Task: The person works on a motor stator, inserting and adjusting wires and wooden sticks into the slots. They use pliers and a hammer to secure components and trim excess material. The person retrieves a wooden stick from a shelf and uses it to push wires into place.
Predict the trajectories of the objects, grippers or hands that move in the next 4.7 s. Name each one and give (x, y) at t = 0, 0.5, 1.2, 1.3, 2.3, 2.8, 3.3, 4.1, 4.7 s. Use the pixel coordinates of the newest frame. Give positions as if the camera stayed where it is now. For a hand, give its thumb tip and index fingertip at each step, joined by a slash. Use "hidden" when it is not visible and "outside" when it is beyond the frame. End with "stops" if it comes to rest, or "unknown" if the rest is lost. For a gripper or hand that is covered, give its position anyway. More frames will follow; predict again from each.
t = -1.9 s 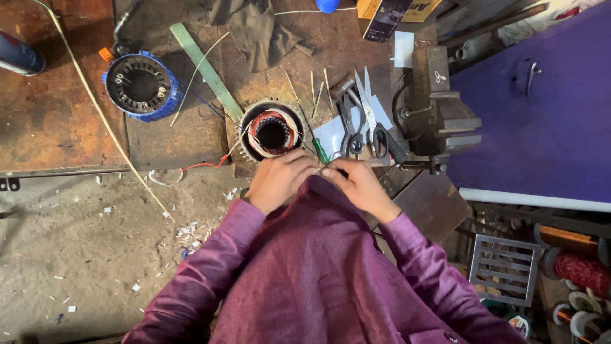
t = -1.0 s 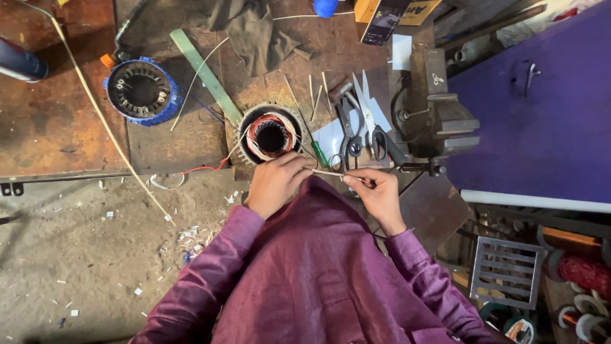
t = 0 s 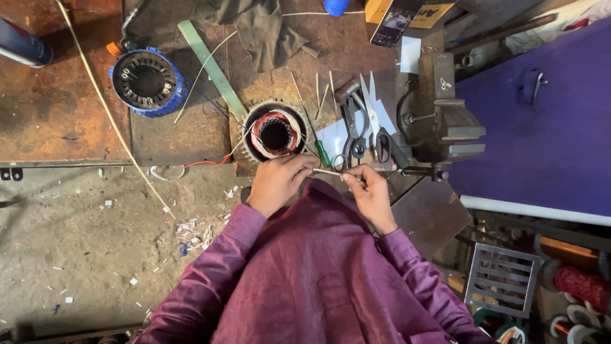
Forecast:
short cream stick-like sleeve: (323, 99) (323, 99) (323, 99) (323, 99) (373, 49) (336, 55) (342, 48) (348, 56) (335, 67)
left hand: (312, 170)/(315, 160) (304, 173)/(310, 165) (315, 161)/(317, 155) (315, 156)/(316, 148) (189, 48)/(213, 55) (282, 85)/(288, 84) (311, 78)/(314, 80) (317, 89)/(313, 84) (308, 97)/(299, 75)
right hand: (345, 176)/(346, 177) (338, 179)/(341, 174) (323, 169)/(328, 164) (323, 167)/(329, 160) (369, 48)/(380, 43) (343, 51)/(335, 47) (344, 45)/(341, 40) (348, 50)/(348, 52) (334, 72)/(329, 64)

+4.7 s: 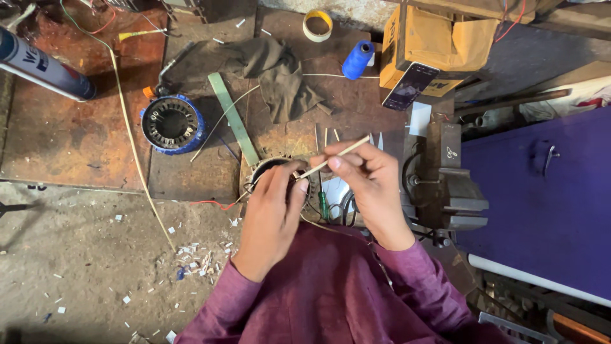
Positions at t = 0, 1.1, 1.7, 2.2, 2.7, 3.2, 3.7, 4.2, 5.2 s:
short cream stick-like sleeve: (334, 158) (300, 170) (279, 183) (276, 189) (281, 189) (278, 193) (268, 198) (263, 197) (229, 172)
left hand: (306, 186)/(300, 165) (266, 201)/(255, 186) (269, 201)/(267, 194) (267, 200)/(264, 195) (269, 199)/(267, 194) (270, 197)/(268, 193) (270, 196)/(269, 191) (277, 203)/(270, 189) (330, 211)/(341, 208)
right hand: (332, 164)/(329, 156) (303, 172)/(300, 166) (290, 185)/(288, 180) (287, 190)/(282, 185) (283, 188)/(288, 189) (296, 194)/(296, 180) (301, 193)/(309, 188) (290, 188)/(295, 181) (359, 122)/(362, 120)

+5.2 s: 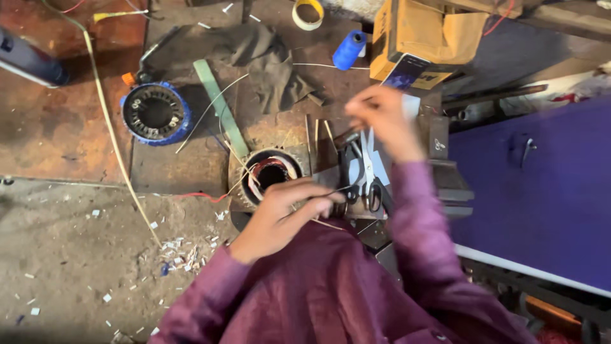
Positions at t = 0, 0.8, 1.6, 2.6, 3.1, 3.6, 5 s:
short cream stick-like sleeve: (317, 135) (329, 137) (333, 141) (335, 140) (340, 139) (333, 144) hidden
left hand: (328, 203)/(338, 200) (289, 178)/(297, 178) (289, 183)/(298, 183) (293, 183)/(298, 182) (292, 182)/(299, 182) (294, 182)/(298, 182) (327, 205)/(323, 179)
right hand: (349, 114)/(352, 113) (333, 137)/(326, 132) (330, 140)/(329, 137) (334, 139)/(333, 138) (335, 138)/(333, 134) (329, 144)/(325, 140) (323, 192)/(324, 185)

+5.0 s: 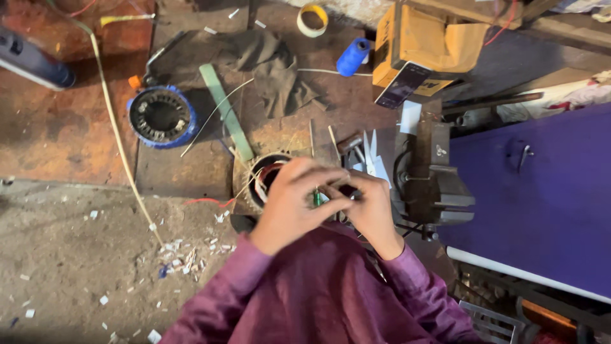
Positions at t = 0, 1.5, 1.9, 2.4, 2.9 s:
left hand: (343, 205)/(340, 180) (311, 185)/(310, 181) (312, 187)/(312, 180) (305, 181)/(306, 175) (303, 183)/(306, 176)
right hand: (336, 193)/(337, 187) (327, 189)/(331, 183) (325, 186)/(330, 183) (343, 188)/(346, 190) (343, 186)/(346, 188)

